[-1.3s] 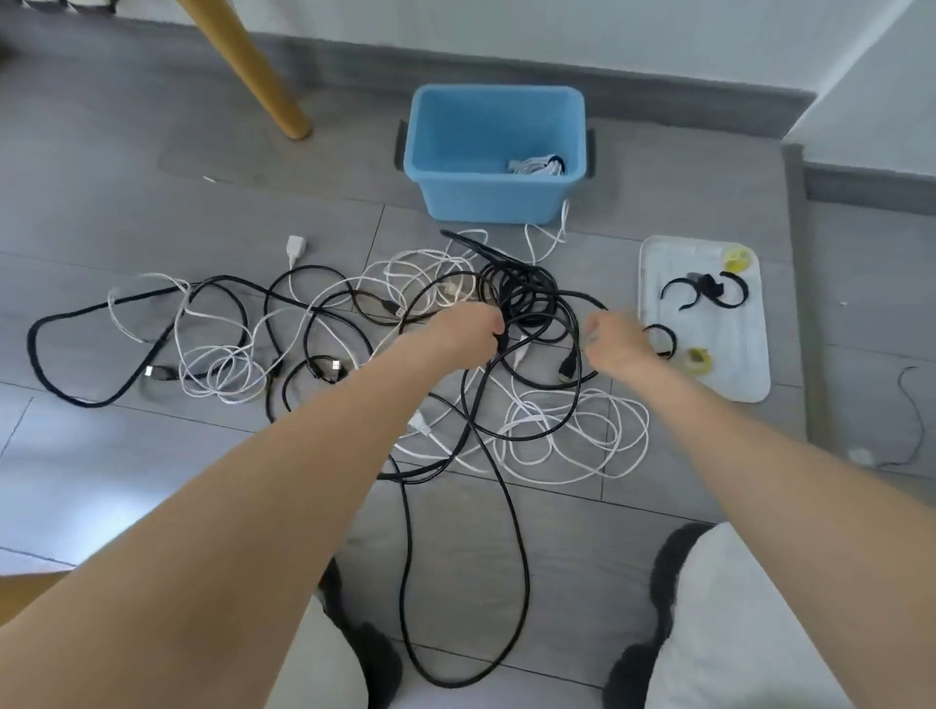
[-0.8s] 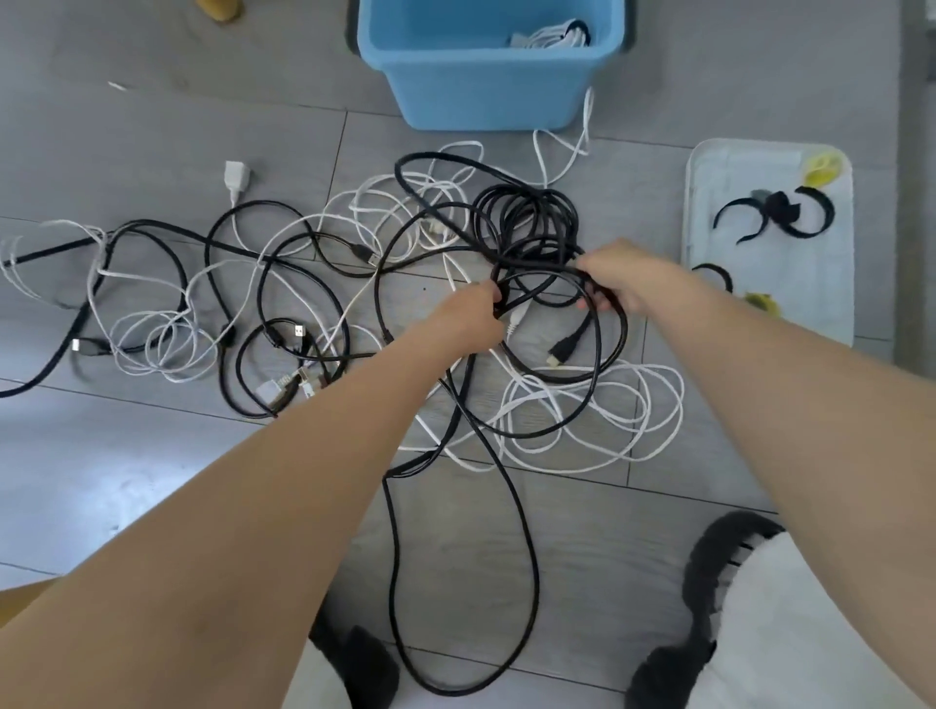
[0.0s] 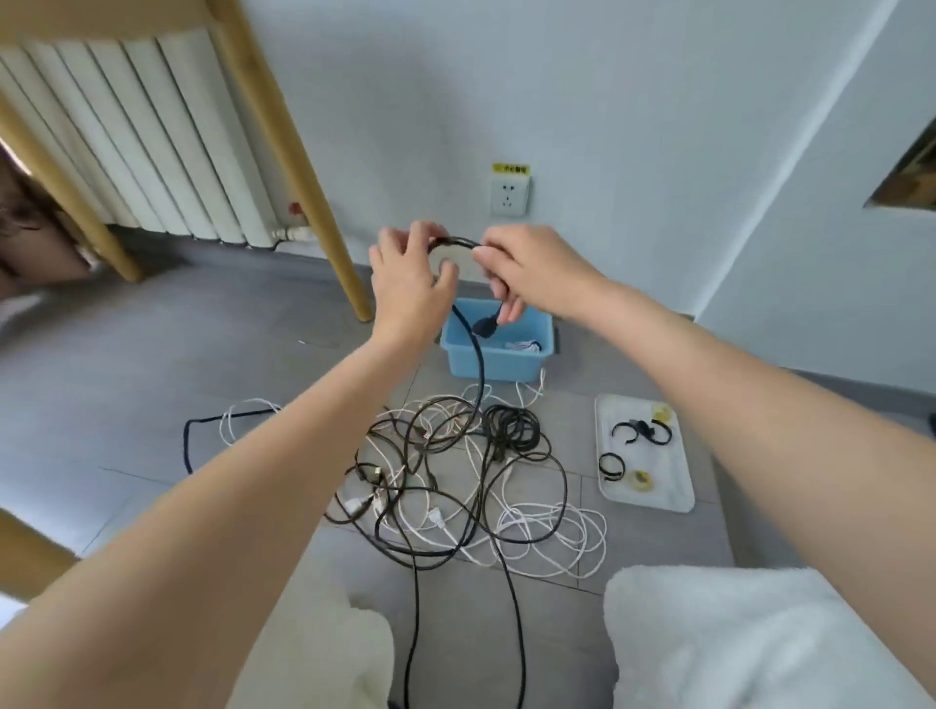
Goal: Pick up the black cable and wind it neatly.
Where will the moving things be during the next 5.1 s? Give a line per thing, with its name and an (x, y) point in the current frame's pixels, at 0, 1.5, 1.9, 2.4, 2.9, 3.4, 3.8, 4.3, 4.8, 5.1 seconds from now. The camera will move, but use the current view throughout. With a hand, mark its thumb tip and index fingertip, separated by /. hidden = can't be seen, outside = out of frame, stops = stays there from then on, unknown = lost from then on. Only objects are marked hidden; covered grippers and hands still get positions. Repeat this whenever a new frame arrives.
thick black HDMI cable: (468, 329) (512, 340) (486, 297) (454, 318) (487, 375) (466, 375) (437, 311) (480, 344) (444, 394) (435, 361)
left hand: (441, 258)/(434, 235) (490, 362)/(484, 394) (439, 297)/(474, 316) (432, 275)/(466, 277) (512, 313)/(571, 342) (459, 354)/(484, 378) (421, 266)/(450, 277) (509, 296)/(564, 319) (472, 361)/(486, 398) (434, 315)/(456, 349)
right hand: (478, 247)/(488, 277) (513, 329)/(519, 347) (503, 268)/(474, 278) (451, 330)/(428, 331) (489, 432)/(550, 427) (502, 313)/(483, 336) (455, 327)/(472, 393) (487, 423)/(556, 402) (481, 339)/(474, 357) (430, 333)/(432, 346)

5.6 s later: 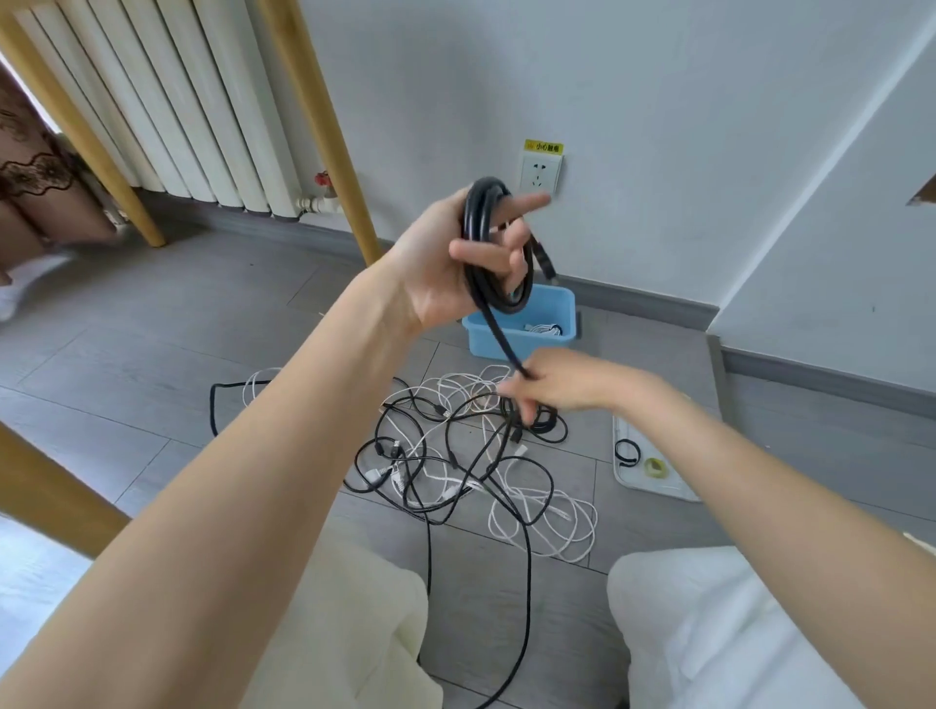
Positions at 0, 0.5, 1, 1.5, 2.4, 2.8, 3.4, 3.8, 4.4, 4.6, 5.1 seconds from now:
thick black HDMI cable: (494, 249) (509, 338) (470, 315) (446, 254) (467, 348) (460, 330) (472, 234) (529, 283) (525, 371) (490, 353) (468, 296)
left hand: (500, 197)/(556, 199) (551, 292)/(579, 348) (447, 289)/(463, 326) (422, 207)/(478, 207) (505, 286)/(553, 362) (469, 279)/(499, 302) (444, 184)/(511, 200) (549, 228)/(602, 289) (571, 307)/(591, 384) (530, 315)/(543, 349) (457, 238)/(513, 259)
right hand: (496, 386)/(524, 424) (551, 311)/(567, 309) (469, 305)/(469, 314) (459, 361)/(481, 398) (537, 324)/(588, 318) (494, 308)/(480, 307) (455, 385)/(475, 419) (576, 205)/(576, 219) (560, 292)/(551, 308) (534, 264)/(558, 270) (485, 276)/(484, 290)

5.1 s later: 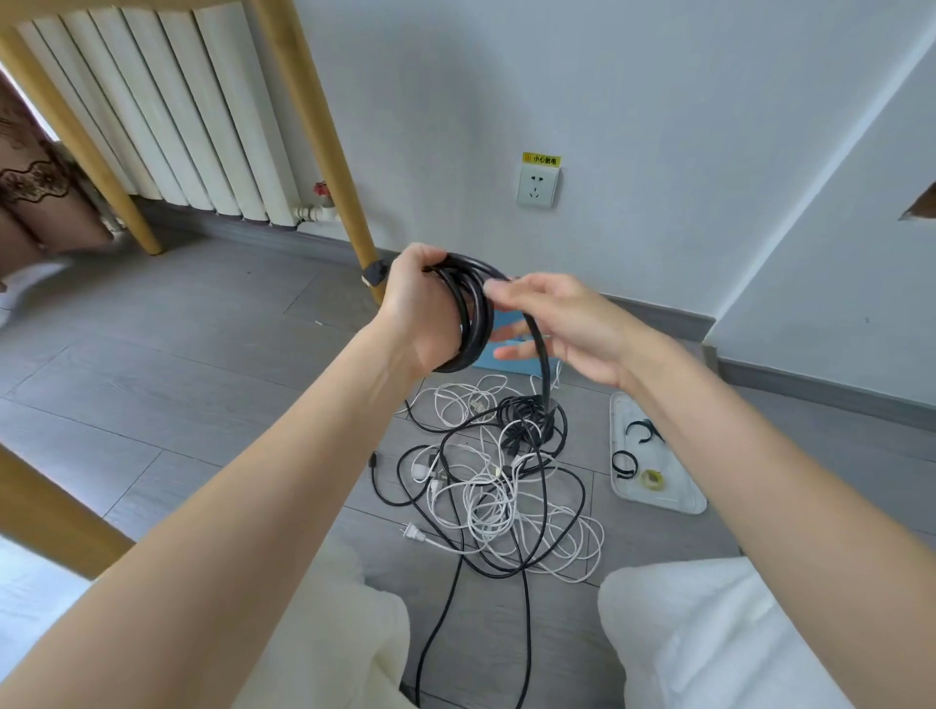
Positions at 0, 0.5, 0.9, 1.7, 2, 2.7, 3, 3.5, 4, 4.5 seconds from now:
thick black HDMI cable: (465, 311) (473, 266) (549, 266) (479, 237) (455, 198) (512, 183) (508, 205) (620, 185) (612, 311) (575, 339)
left hand: (454, 253)/(511, 275) (419, 219)/(477, 196) (459, 203)/(485, 239) (466, 217)/(453, 248) (439, 194)/(424, 226) (479, 175)/(511, 175) (477, 201)/(521, 184) (576, 395)/(566, 390) (505, 368)/(504, 354) (553, 331)/(571, 309)
right hand: (483, 292)/(482, 306) (474, 311)/(474, 299) (564, 254)/(563, 265) (500, 288)/(476, 251) (510, 292)/(483, 294) (571, 240)/(510, 229) (483, 282)/(455, 253) (620, 156)/(651, 179) (597, 312)/(630, 282) (554, 311)/(563, 322)

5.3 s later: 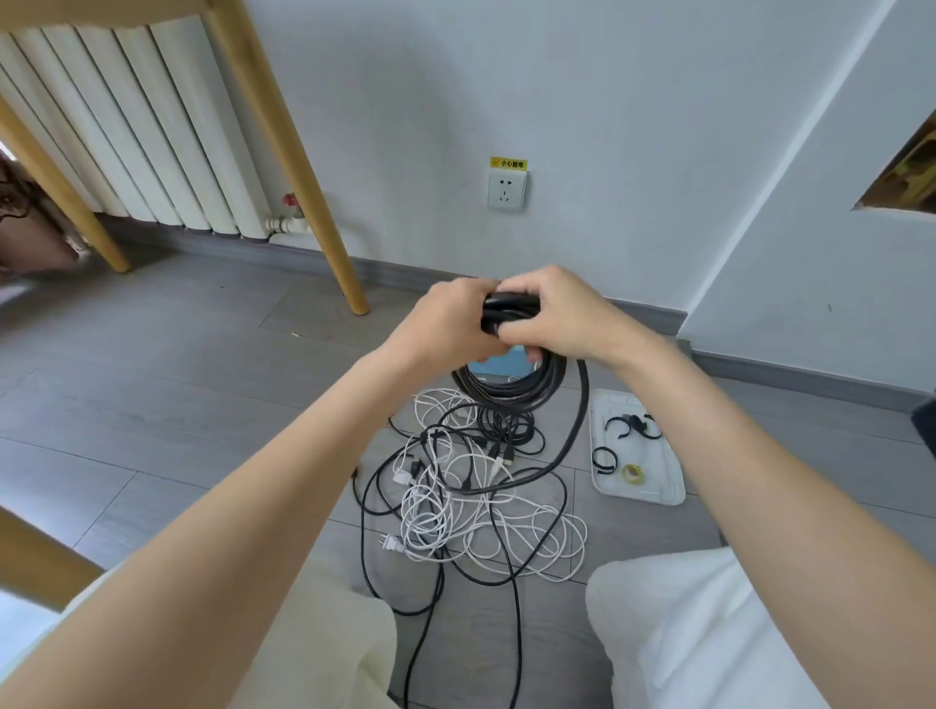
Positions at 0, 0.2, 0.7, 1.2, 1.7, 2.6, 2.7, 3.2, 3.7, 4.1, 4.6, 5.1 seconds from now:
thick black HDMI cable: (509, 354) (485, 319) (427, 236) (489, 238) (536, 391) (486, 236) (498, 235) (551, 234) (451, 349) (470, 332) (537, 266) (506, 306)
left hand: (504, 338)/(509, 310) (475, 291)/(472, 280) (416, 229)/(421, 258) (510, 266)/(512, 293) (509, 380)/(556, 286) (497, 269)/(519, 273) (516, 277)/(539, 283) (471, 279)/(453, 291) (445, 297)/(436, 290) (445, 306)/(436, 311) (503, 305)/(454, 286) (486, 275)/(476, 282)
right hand: (504, 332)/(489, 325) (489, 312)/(491, 267) (457, 294)/(471, 267) (482, 269)/(479, 266) (506, 347)/(492, 325) (459, 332)/(471, 281) (460, 326)/(472, 287) (524, 292)/(527, 289) (491, 377)/(472, 335) (468, 327)/(470, 294) (535, 265)/(544, 269) (503, 286)/(507, 271)

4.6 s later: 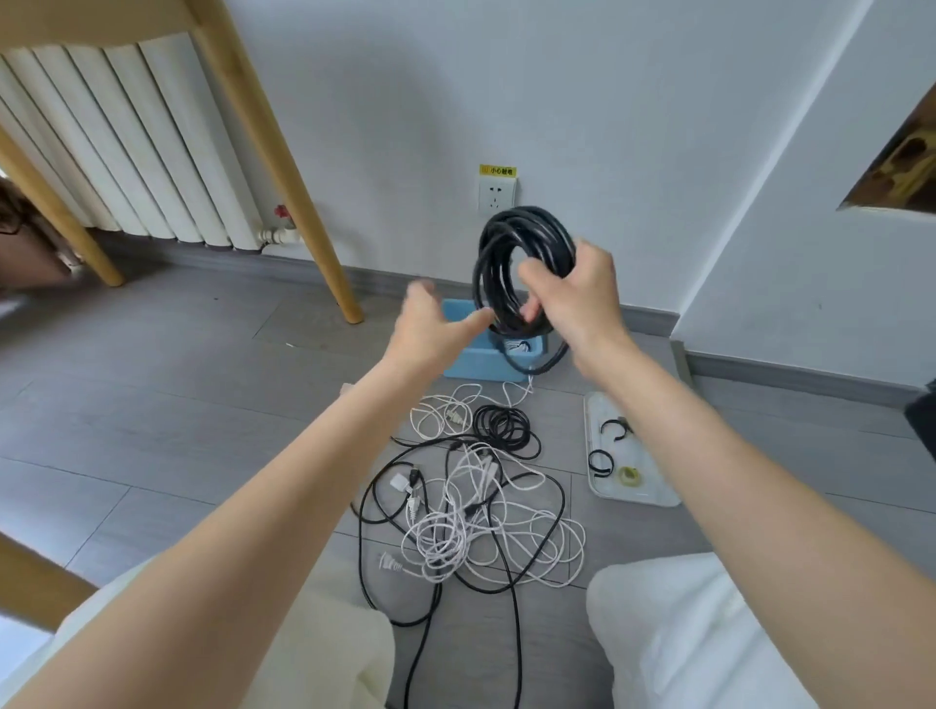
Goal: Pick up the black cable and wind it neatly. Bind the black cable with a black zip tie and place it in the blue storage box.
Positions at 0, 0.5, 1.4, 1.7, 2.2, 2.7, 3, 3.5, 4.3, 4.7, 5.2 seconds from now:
thick black HDMI cable: (524, 275) (494, 315) (481, 286) (522, 287) (552, 430) (583, 426) (595, 411) (537, 437) (527, 431) (483, 406) (503, 461)
black cable tie strap: (600, 463) (600, 463) (600, 463) (600, 463) (600, 463) (600, 463) (600, 463) (603, 454) (574, 388) (559, 316) (511, 360)
left hand: (492, 313)/(443, 295) (473, 284)/(464, 291) (464, 296)/(469, 310) (517, 303)/(505, 327) (556, 384)/(571, 308) (575, 377)/(589, 344) (586, 371)/(598, 341) (525, 405)/(538, 386) (531, 406)/(534, 388) (490, 380)/(493, 355) (501, 432)/(499, 424)
right hand: (522, 274)/(530, 278) (490, 295)/(493, 280) (487, 297)/(491, 313) (527, 307)/(534, 315) (546, 406)/(544, 382) (591, 401)/(599, 398) (592, 391)/(620, 376) (616, 459)/(622, 466) (570, 378)/(572, 373) (524, 276)/(523, 275) (482, 330)/(455, 327)

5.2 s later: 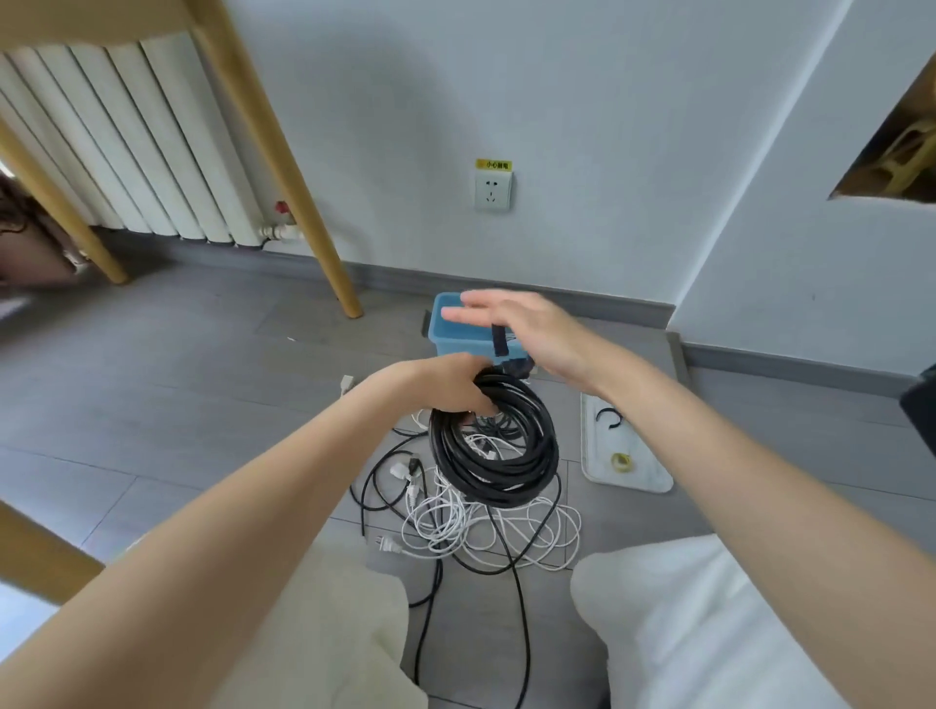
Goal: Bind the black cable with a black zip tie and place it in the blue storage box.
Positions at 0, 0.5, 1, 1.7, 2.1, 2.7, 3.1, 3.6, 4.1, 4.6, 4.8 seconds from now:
thick black HDMI cable: (494, 437) (505, 437) (508, 430) (538, 406) (539, 389) (493, 379) (480, 406) stops
black cable tie strap: (500, 339) (502, 362) (520, 358) (540, 335) (541, 331) (497, 345) (492, 349) (476, 344) (477, 357) stops
left hand: (492, 410)/(491, 402) (526, 391)/(527, 385) (516, 372)/(532, 386) (536, 368)/(540, 350) (540, 349)/(541, 331) (497, 347)/(493, 332) (482, 374)/(487, 361) (474, 369)/(476, 358) (480, 373)/(484, 367) (474, 369)/(481, 363) (469, 373)/(477, 368)
right hand: (472, 310)/(446, 308) (493, 335)/(465, 325) (499, 337)/(462, 331) (522, 348)/(504, 357) (523, 371)/(505, 397) (503, 356)/(506, 329) (495, 379)/(479, 393) (497, 373)/(480, 365) (480, 357)/(484, 360) (484, 338)/(485, 343) (479, 345)/(478, 348)

